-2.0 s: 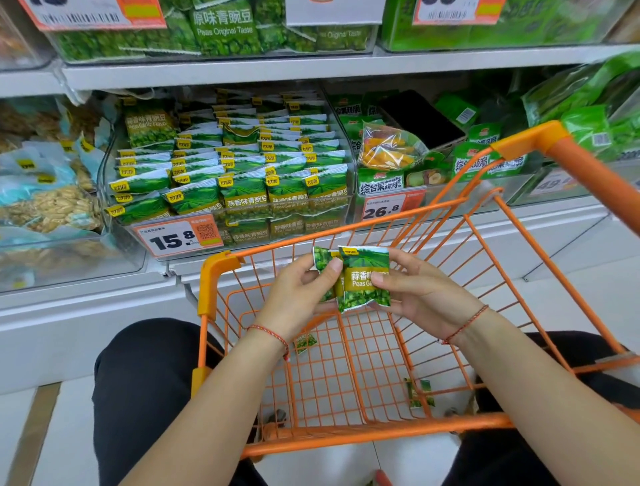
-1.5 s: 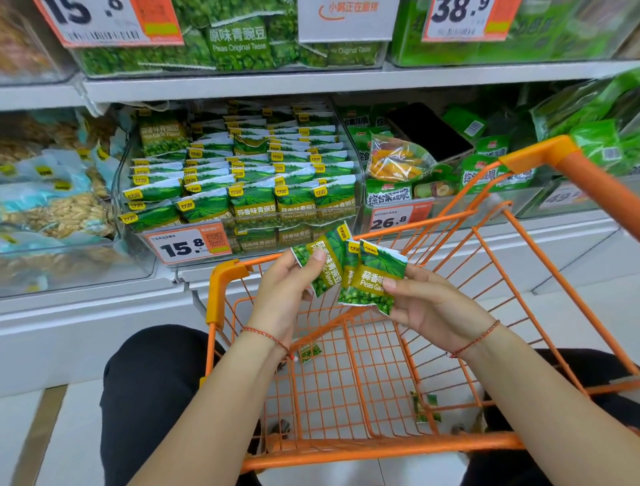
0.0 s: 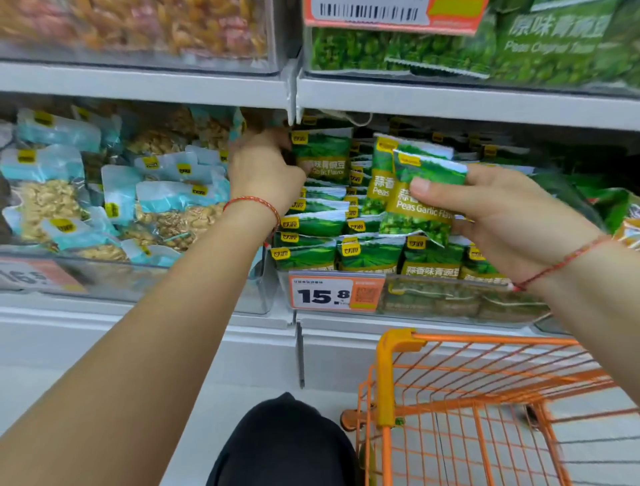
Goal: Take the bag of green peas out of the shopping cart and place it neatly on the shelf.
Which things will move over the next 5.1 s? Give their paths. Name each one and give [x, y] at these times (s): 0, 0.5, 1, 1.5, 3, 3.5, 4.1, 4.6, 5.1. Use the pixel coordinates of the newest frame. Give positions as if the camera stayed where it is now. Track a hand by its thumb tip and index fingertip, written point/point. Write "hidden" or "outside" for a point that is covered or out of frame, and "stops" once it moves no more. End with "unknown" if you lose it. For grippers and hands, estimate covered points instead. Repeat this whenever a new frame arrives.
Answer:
orange shopping cart: [490, 416] [490, 416] [490, 416] [490, 416] [490, 416] [490, 416] [490, 416] [490, 416] [518, 402]
green pea packet: [386, 170] [320, 145] [322, 157] [302, 156] [320, 141] stops
green pea packet: [424, 197] [346, 174] [379, 174] [335, 173] [317, 176] [319, 180] [321, 181] stops
left hand: [308, 157]/[289, 150] [311, 144]/[296, 131] [306, 148]/[284, 117] [302, 161]/[294, 126] [321, 185]/[309, 131] [327, 192]/[313, 132] [335, 187]/[310, 133] [522, 478]/[470, 393] [400, 428]/[463, 385]
right hand: [418, 190]/[409, 183] [319, 152]/[356, 136] [369, 172]/[380, 160] [331, 173]/[355, 153] [319, 220]/[317, 217] [333, 196]/[337, 204] [378, 190]/[359, 185] [631, 469]/[587, 448] outside/[381, 439]

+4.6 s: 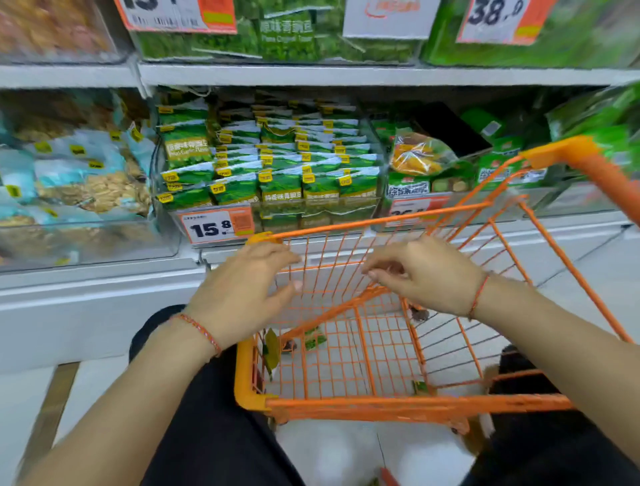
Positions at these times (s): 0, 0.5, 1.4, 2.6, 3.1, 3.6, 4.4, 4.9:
orange shopping cart: [410, 306] [403, 302] [394, 305] stops
green pea packet: [271, 350] [276, 351] [314, 241] hidden hidden [230, 103] [238, 115] [226, 144]
left hand: [305, 278]/[301, 258] [263, 290]/[295, 254] [315, 244]/[297, 231] [199, 157]/[169, 133] [199, 161]/[172, 138] [200, 161]/[172, 133] [196, 159]/[167, 131] [246, 156]/[236, 149]
right hand: [369, 269]/[359, 269] [278, 355]/[276, 322] [338, 260]/[351, 253] unknown

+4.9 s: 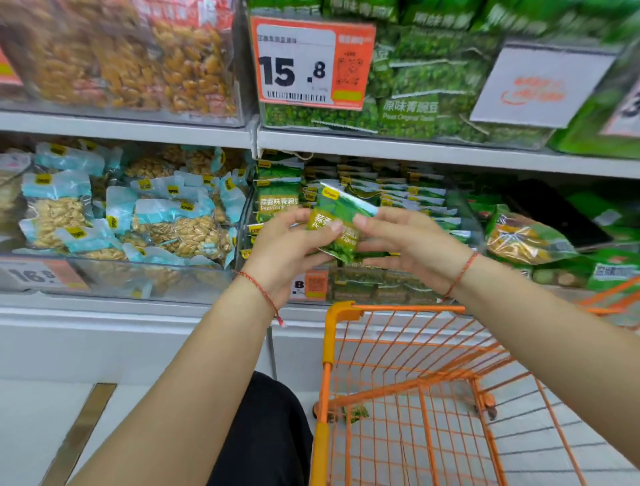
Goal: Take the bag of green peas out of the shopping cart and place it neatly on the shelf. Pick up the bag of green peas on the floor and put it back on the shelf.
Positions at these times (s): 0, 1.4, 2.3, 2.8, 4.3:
orange shopping cart: [450, 386] [450, 386] [514, 406] outside outside
green pea packet: [339, 221] [325, 172] stops
left hand: [342, 226]/[331, 216] [288, 214]/[269, 189] [394, 372]/[372, 320] [572, 426]/[522, 363] [400, 406]/[392, 408]
right hand: [350, 223]/[347, 227] [332, 160]/[345, 154] outside outside outside/[634, 439]

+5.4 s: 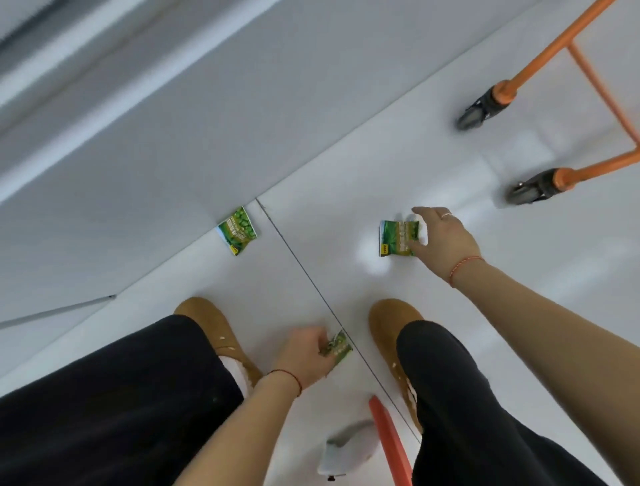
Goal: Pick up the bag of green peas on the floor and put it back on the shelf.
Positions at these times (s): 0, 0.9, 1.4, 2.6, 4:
green pea packet: [237, 230] [257, 246] [282, 263] hidden hidden
green pea packet: [398, 238] [356, 216] [361, 170] hidden hidden
green pea packet: [338, 348] [241, 224] hidden hidden hidden
left hand: [332, 351]/[326, 351] [263, 229]/[231, 239] [354, 244]/[282, 144] unknown
right hand: [413, 237]/[415, 207] [347, 224]/[348, 202] [355, 161]/[339, 152] unknown

